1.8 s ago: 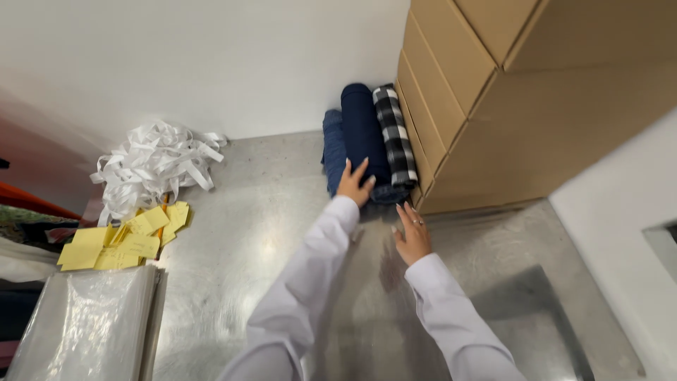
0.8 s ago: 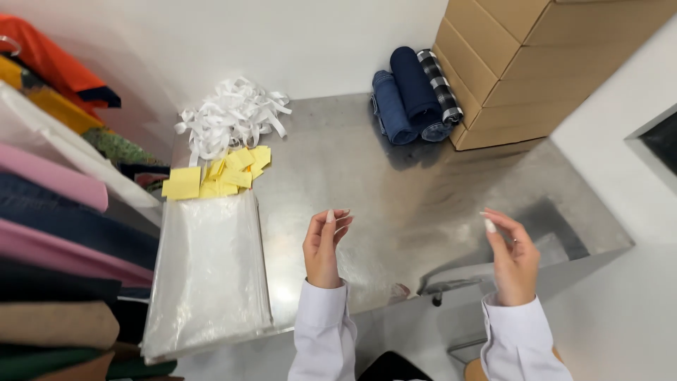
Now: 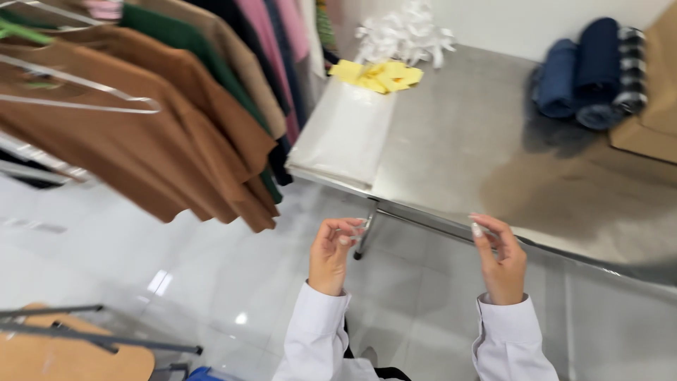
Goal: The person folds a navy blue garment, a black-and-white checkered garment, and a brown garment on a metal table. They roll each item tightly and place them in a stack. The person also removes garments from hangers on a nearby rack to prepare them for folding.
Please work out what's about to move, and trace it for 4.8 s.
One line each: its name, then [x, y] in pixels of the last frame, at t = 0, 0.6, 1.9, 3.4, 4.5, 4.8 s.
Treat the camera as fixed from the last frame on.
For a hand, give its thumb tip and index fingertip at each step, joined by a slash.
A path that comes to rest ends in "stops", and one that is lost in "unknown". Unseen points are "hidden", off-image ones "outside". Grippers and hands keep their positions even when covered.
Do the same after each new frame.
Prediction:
brown T-shirt: [122, 143] [122, 143] [145, 129] [144, 148] [344, 266] [378, 283]
green plastic hanger: [21, 34] [21, 34] [21, 34] outside [40, 99] [40, 99]
left hand: [345, 231]/[349, 230] [262, 173]/[260, 189] [153, 92]/[111, 78] [153, 123]/[165, 142] [319, 223]/[304, 210] [347, 241]/[344, 226]
right hand: [475, 230]/[474, 221] [339, 179]/[335, 170] [231, 123]/[233, 123] [240, 150]/[234, 151] [358, 248]/[355, 241] [402, 263]/[395, 254]

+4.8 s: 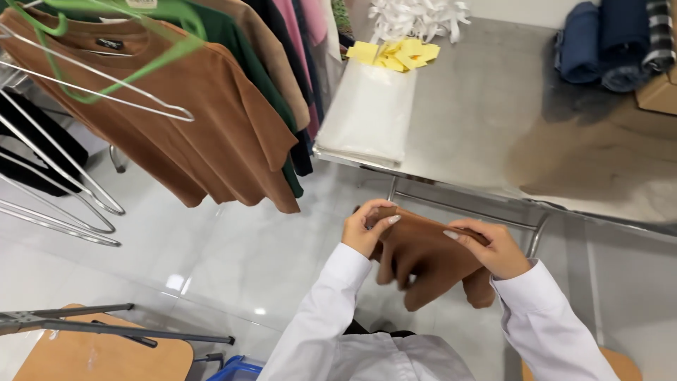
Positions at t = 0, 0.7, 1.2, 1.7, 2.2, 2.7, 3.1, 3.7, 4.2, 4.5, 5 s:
brown T-shirt: [428, 257] [470, 287] [443, 286] [460, 261] [451, 255] [446, 264] [435, 233] [433, 260] [418, 271] [433, 253] [442, 257]
left hand: [394, 218]/[390, 203] [460, 243]/[441, 235] [463, 273]/[445, 246] [392, 231]/[380, 209] [363, 190]/[352, 187] [358, 221]/[337, 215] [418, 178]/[404, 178] [444, 215]/[438, 235] [441, 227]/[440, 244] [415, 240]/[390, 188] [452, 223]/[440, 213]
right hand: [453, 235]/[445, 227] [512, 249]/[502, 247] [470, 247]/[467, 250] [562, 253]/[553, 247] [559, 239]/[555, 236] [556, 254]/[549, 248] [499, 193]/[494, 182] [460, 226]/[451, 210] [419, 254]/[418, 219] [453, 232]/[442, 215] [475, 238]/[467, 221]

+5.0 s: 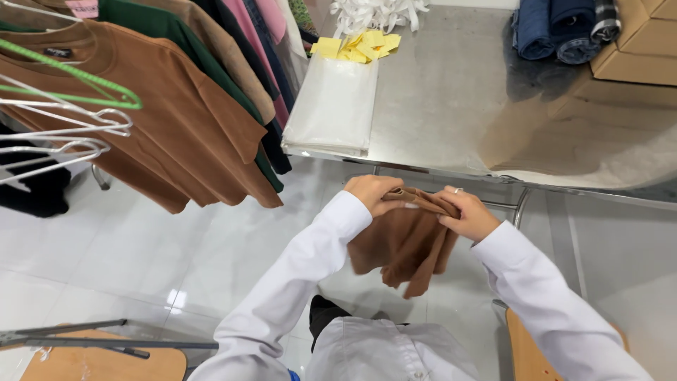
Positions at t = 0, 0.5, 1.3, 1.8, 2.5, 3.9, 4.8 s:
brown T-shirt: [404, 238] [386, 222] [425, 214] [459, 182] [464, 136] [458, 140] [459, 149]
left hand: [408, 203]/[396, 195] [397, 193]/[382, 188] [407, 180]/[399, 163] [432, 139]/[426, 129] [445, 71]/[443, 61] [427, 81]/[423, 85] [432, 91]/[430, 81]
right hand: [437, 218]/[428, 202] [434, 208]/[438, 200] [486, 184]/[484, 188] [523, 167]/[518, 171] [518, 84]/[511, 83] [493, 87]/[493, 90] [509, 84]/[507, 77]

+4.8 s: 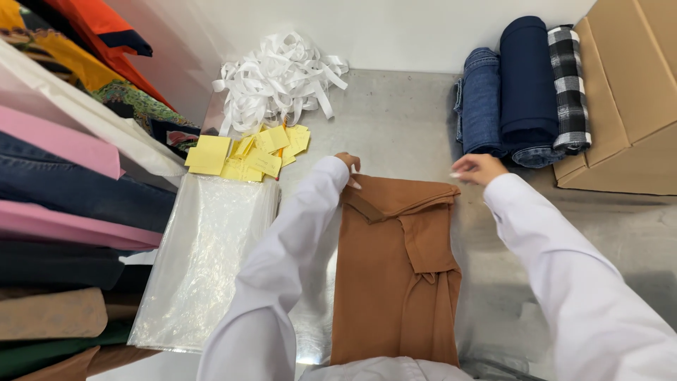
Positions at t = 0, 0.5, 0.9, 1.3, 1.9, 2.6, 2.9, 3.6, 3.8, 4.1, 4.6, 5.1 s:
left hand: [360, 188]/[358, 170] [364, 177]/[356, 177] [360, 201]/[348, 194] [350, 204]/[359, 174] [356, 204]/[356, 204] [363, 216]/[365, 187] [358, 207]/[365, 188] [362, 239]/[364, 230] [368, 245]/[361, 225] [365, 232]/[366, 200] [358, 232]/[368, 208] [375, 184]/[375, 179]
right hand: [455, 180]/[453, 168] [442, 196]/[443, 192] [439, 209]/[452, 201] [439, 209]/[432, 187] [444, 214]/[444, 211] [442, 218]/[438, 200] [441, 225]/[438, 201] [442, 253]/[442, 232] [447, 234]/[445, 227] [439, 234]/[434, 215] [439, 250]/[438, 221] [432, 216]/[439, 194]

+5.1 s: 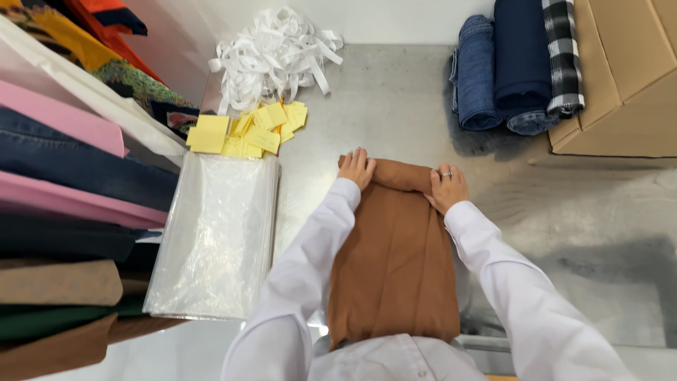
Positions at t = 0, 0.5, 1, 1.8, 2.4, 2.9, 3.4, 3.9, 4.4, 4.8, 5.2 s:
brown T-shirt: [394, 246] [400, 238] [397, 234] [398, 238] [397, 244] [394, 250] [400, 259] [398, 261] [406, 265] [400, 250] [395, 220]
left hand: [370, 165]/[369, 160] [371, 183]/[378, 161] [383, 181]/[381, 154] [381, 185]/[377, 184] [376, 205]/[384, 185] [385, 226]/[381, 195] [381, 231]/[382, 221] [383, 244]/[377, 225] [390, 261]/[384, 226] [385, 232]/[382, 220] [368, 215]/[380, 190]
right hand: [427, 194]/[433, 172] [438, 185]/[438, 163] [433, 190]/[419, 160] [418, 207]/[416, 171] [415, 224]/[413, 187] [408, 230]/[407, 202] [418, 255]/[409, 209] [420, 250]/[406, 214] [422, 274]/[411, 229] [418, 253]/[411, 215] [411, 222]/[405, 191]

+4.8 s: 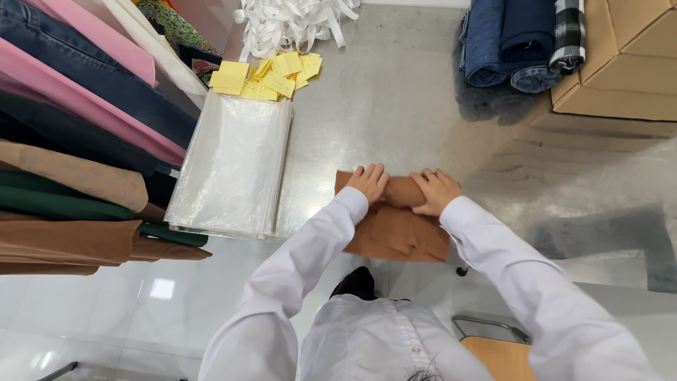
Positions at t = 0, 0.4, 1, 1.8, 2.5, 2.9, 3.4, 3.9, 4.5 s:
brown T-shirt: [397, 210] [394, 181] [395, 160] [395, 142] [392, 148] [386, 131] [399, 119] [408, 72] [409, 34]
left hand: [384, 192]/[382, 179] [369, 177]/[382, 152] [373, 166]/[380, 136] [373, 128]/[380, 121] [362, 165]/[369, 132] [351, 112]/[353, 100] [407, 123]/[390, 128] [393, 106]/[388, 106] [368, 83]/[372, 82]
right hand: [414, 213]/[410, 176] [410, 185]/[405, 151] [414, 169]/[407, 133] [414, 164]/[410, 125] [413, 169]/[407, 130] [399, 163]/[413, 125] [401, 153]/[420, 119] [396, 97]/[422, 75] [398, 57]/[424, 39]

